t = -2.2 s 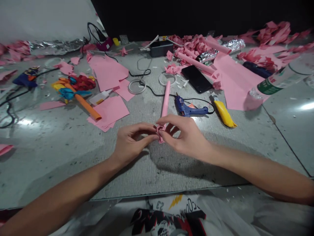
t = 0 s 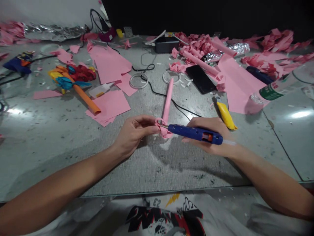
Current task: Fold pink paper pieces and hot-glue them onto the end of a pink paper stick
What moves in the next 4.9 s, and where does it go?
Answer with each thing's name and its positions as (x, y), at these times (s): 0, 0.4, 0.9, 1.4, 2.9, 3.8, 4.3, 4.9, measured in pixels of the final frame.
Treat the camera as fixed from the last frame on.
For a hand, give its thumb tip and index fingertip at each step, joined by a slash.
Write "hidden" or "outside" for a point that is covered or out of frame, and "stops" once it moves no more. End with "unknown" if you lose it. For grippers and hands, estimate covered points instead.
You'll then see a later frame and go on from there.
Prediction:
blue hot glue gun: (195, 134) (194, 135) (193, 136) (189, 137) (186, 143) (188, 142) (188, 142) (185, 150)
right hand: (182, 144)/(188, 138) (181, 143)/(189, 139) (183, 143)/(189, 140) (186, 143)/(187, 140) (184, 140)/(194, 144) (188, 139)/(199, 145) (187, 139)/(198, 145) (192, 135)/(197, 147)

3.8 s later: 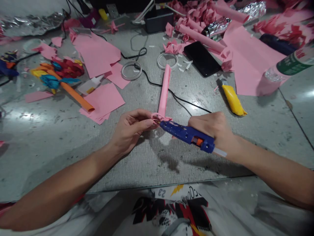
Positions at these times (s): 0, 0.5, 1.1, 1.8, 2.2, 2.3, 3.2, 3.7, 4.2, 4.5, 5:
pink paper stick with folded paper end: (163, 96) (164, 97) (166, 94) (169, 94) (171, 92) (172, 92) (173, 95) (168, 94) (166, 96) (168, 96) (174, 97)
blue hot glue gun: (188, 134) (188, 135) (184, 144) (205, 96) (196, 99) (194, 99) (187, 99) (189, 98) stops
left hand: (157, 121)/(154, 117) (157, 120)/(154, 118) (158, 121)/(155, 118) (151, 116)/(149, 114) (150, 118)/(147, 117) (150, 118)/(147, 117) (153, 122)/(139, 115) (153, 122)/(144, 117) (154, 128)/(149, 121) (156, 126)/(152, 118) (159, 129)/(156, 120)
right hand: (189, 131)/(201, 137) (188, 131)/(201, 137) (192, 126)/(199, 139) (193, 100)/(209, 105) (191, 101)/(200, 105) (192, 103)/(195, 102) (197, 108)/(188, 86) (195, 104)/(190, 97) (158, 136)/(158, 126) (163, 134)/(161, 126) (165, 132)/(163, 123)

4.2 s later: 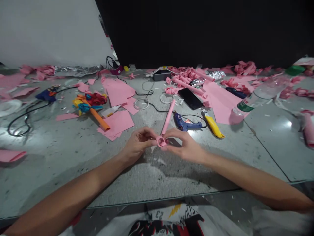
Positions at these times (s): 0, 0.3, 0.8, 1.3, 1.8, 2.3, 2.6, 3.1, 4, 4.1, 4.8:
left hand: (159, 142)/(155, 138) (160, 142)/(157, 137) (162, 145)/(159, 138) (161, 141)/(159, 137) (162, 146)/(159, 142) (163, 145)/(165, 144) (162, 144)/(163, 141) (151, 136)/(150, 136) (152, 139)/(148, 147) (152, 138)/(147, 148) (149, 135)/(147, 139)
right hand: (161, 149)/(161, 142) (165, 148)/(164, 142) (166, 146)/(165, 140) (165, 148)/(166, 140) (165, 152)/(165, 140) (164, 154)/(164, 141) (164, 155)/(163, 136) (168, 142)/(163, 134) (175, 136)/(168, 132) stops

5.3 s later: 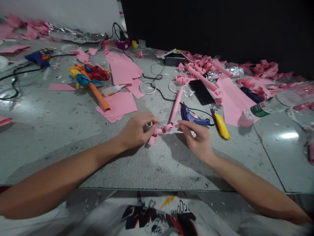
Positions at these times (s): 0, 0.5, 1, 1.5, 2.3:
left hand: (155, 125)/(159, 126) (153, 127)/(157, 132) (158, 126)/(158, 128) (156, 126)/(161, 127) (168, 143)/(165, 131)
right hand: (182, 127)/(176, 123) (175, 131)/(167, 127) (183, 131)/(180, 116) (173, 137)/(166, 136) (180, 128)/(176, 129)

